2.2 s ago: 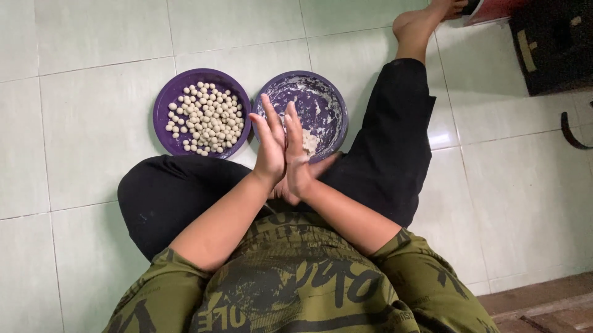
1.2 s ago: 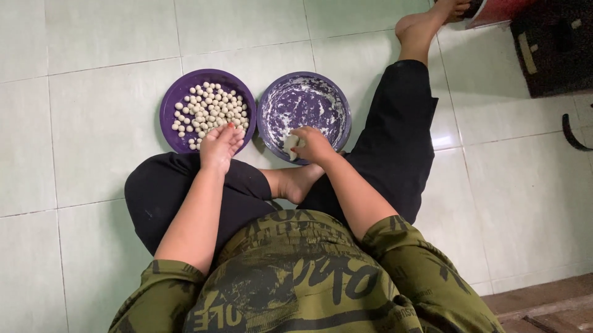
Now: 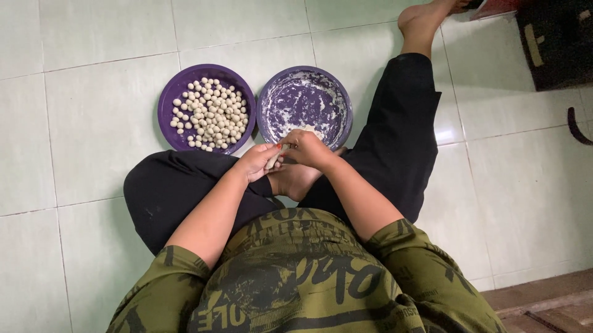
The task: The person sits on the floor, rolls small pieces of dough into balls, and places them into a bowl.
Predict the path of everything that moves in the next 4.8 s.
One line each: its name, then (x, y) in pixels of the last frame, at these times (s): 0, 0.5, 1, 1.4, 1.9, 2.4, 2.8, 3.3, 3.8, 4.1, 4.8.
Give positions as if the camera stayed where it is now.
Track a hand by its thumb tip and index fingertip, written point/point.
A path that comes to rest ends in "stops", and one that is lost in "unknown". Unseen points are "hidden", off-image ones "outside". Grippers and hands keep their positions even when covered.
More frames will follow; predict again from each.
large lump of white dough: (275, 157) (276, 156) (300, 141) (308, 138) (306, 138) (307, 138) (310, 138) stops
small piece of white dough: hidden hidden (332, 94) (322, 107) (313, 112) (311, 114) hidden hidden hidden hidden hidden
left hand: (281, 144)/(283, 150) (284, 141)/(283, 147) (294, 136)/(293, 137) (308, 148)/(300, 140) (301, 149)/(296, 142) (305, 142)/(294, 144) (266, 105)/(300, 110) (265, 112)/(288, 103) (254, 112)/(272, 93) (277, 114)/(290, 96) (275, 118)/(288, 98)
right hand: (282, 155)/(280, 145) (287, 146)/(284, 141) (328, 97)/(328, 95) (318, 108)/(323, 104) (316, 110)/(317, 106) (315, 113)/(316, 109) (286, 137)/(286, 136) (301, 136)/(283, 111) (299, 149)/(276, 113) (307, 154)/(279, 109) (324, 122)/(294, 87)

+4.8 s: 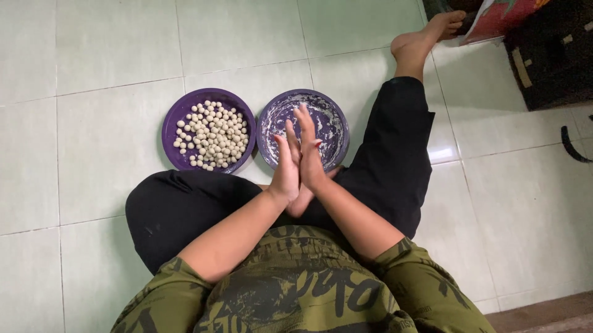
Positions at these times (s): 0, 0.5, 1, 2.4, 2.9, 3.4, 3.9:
left hand: (275, 137)/(287, 119) (279, 129)/(290, 110) (268, 127)/(280, 108) (254, 126)/(269, 105) (254, 126)/(271, 104) (259, 134)/(272, 114) (265, 131)/(277, 115)
right hand: (321, 141)/(292, 108) (332, 128)/(313, 97) (324, 137)/(305, 103) (308, 153)/(293, 117) (309, 143)/(297, 118) (324, 142)/(307, 108) (309, 150)/(288, 116)

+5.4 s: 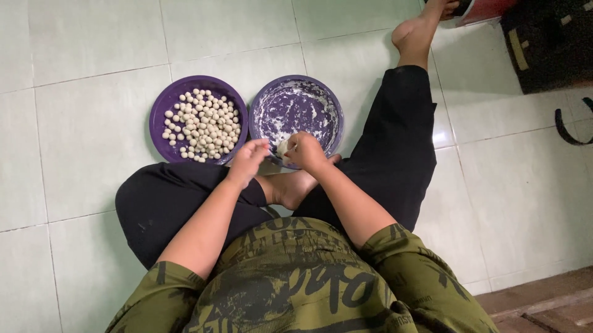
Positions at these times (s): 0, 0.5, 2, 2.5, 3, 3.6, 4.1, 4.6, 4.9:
large lump of white dough: (284, 147) (285, 146) (302, 145) (300, 147) (303, 148) (308, 150) stops
small piece of white dough: hidden hidden (319, 104) (301, 119) (270, 143) hidden hidden hidden hidden
left hand: (268, 148)/(268, 142) (277, 158)/(277, 154) (295, 152)/(286, 153) (296, 160)/(282, 160) (250, 114)/(281, 114) (246, 124)/(270, 110) (249, 126)/(270, 111) (257, 131)/(274, 115) (248, 122)/(266, 102)
right hand: (287, 156)/(290, 149) (281, 164)/(279, 153) (320, 104)/(319, 103) (304, 118)/(305, 117) (270, 147)/(274, 146) (282, 170)/(259, 135) (308, 132)/(292, 98) (309, 150)/(284, 111) (320, 138)/(297, 96)

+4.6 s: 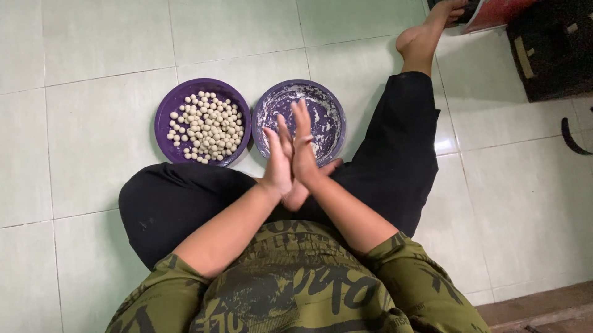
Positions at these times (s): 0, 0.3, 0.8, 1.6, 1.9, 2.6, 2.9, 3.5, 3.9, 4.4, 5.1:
left hand: (259, 130)/(276, 115) (250, 122)/(269, 102) (253, 123)/(269, 100) (259, 126)/(275, 109) (250, 123)/(266, 112) (265, 127)/(283, 119) (256, 126)/(277, 116) (264, 133)/(287, 126) (258, 131)/(278, 119) (260, 127)/(281, 117) (251, 125)/(273, 117)
right hand: (310, 150)/(287, 111) (322, 138)/(300, 96) (328, 140)/(308, 94) (304, 135)/(293, 110) (300, 132)/(294, 106) (307, 137)/(293, 104) (306, 140)/(288, 104) (298, 146)/(281, 104) (299, 145)/(285, 104) (292, 160)/(282, 110) (291, 151)/(285, 107)

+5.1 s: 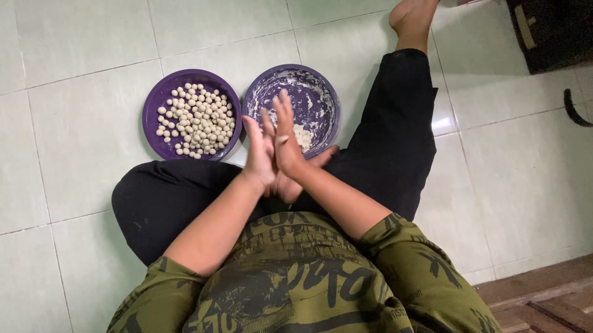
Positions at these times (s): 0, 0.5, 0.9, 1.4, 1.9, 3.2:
large lump of white dough: (302, 138) (289, 142) (283, 144) (283, 150) (270, 147) (290, 149)
left hand: (242, 120)/(265, 109) (264, 128)/(285, 131) (238, 137)/(238, 134) (249, 140)/(247, 131) (277, 147)/(274, 158) (275, 128)/(294, 133)
right hand: (284, 145)/(275, 99) (269, 128)/(270, 103) (278, 156)/(280, 137) (288, 151)/(286, 142) (275, 130)/(270, 138) (303, 107)/(278, 113)

